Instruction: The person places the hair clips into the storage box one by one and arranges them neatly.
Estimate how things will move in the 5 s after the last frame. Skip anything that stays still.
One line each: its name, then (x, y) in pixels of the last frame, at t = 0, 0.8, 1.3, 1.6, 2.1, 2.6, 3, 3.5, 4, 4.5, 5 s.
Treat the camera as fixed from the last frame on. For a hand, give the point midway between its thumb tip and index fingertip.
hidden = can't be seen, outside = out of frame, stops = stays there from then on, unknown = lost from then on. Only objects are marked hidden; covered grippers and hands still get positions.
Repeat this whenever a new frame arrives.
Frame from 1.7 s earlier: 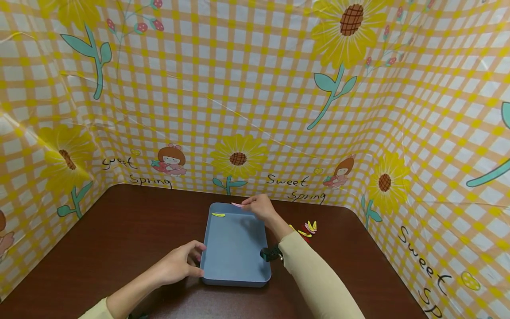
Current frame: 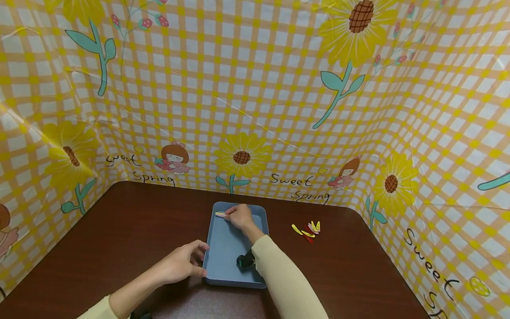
right hand: (239, 215) (239, 215) (239, 216) (243, 215) (256, 213) (270, 212) (282, 215) (300, 222) (311, 227) (319, 235) (323, 237)

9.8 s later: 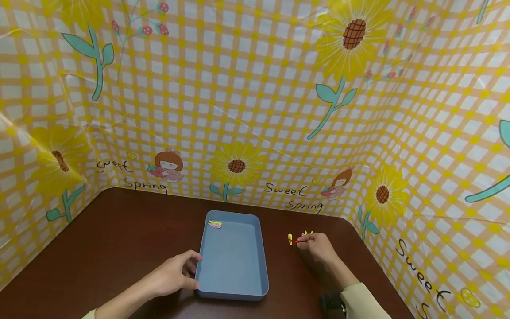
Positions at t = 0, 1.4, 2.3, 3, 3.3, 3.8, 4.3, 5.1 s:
red hair clip: (294, 242) (242, 215) (224, 220) (216, 227) stops
right hand: (311, 240) (261, 215) (242, 221) (234, 227) (233, 228) (233, 228) (234, 228) (246, 223)

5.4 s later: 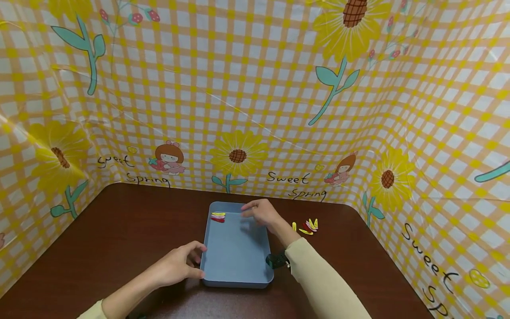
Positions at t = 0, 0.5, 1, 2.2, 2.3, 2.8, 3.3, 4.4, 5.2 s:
right hand: (256, 211) (269, 211) (286, 213) (318, 220) (319, 221) (324, 228) (324, 231) stops

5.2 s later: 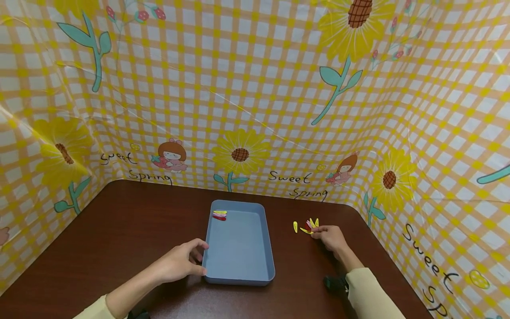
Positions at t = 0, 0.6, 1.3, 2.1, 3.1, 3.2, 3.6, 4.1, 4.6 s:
yellow hair clip: (307, 231) (311, 228) (303, 217) (280, 207) (253, 206) (250, 206) (238, 208) (229, 211) (223, 216)
right hand: (324, 232) (329, 230) (320, 218) (298, 207) (271, 206) (269, 206) (258, 207) (248, 211) (242, 216)

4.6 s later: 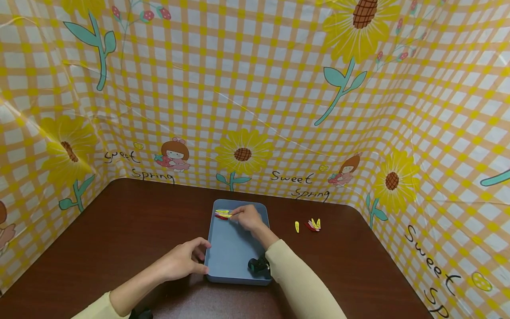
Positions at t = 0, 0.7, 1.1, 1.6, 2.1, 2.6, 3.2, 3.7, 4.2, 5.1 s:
right hand: (244, 215) (241, 218) (241, 220) (240, 220) (243, 219) (243, 220) (242, 219) (252, 215) (265, 209) (287, 206)

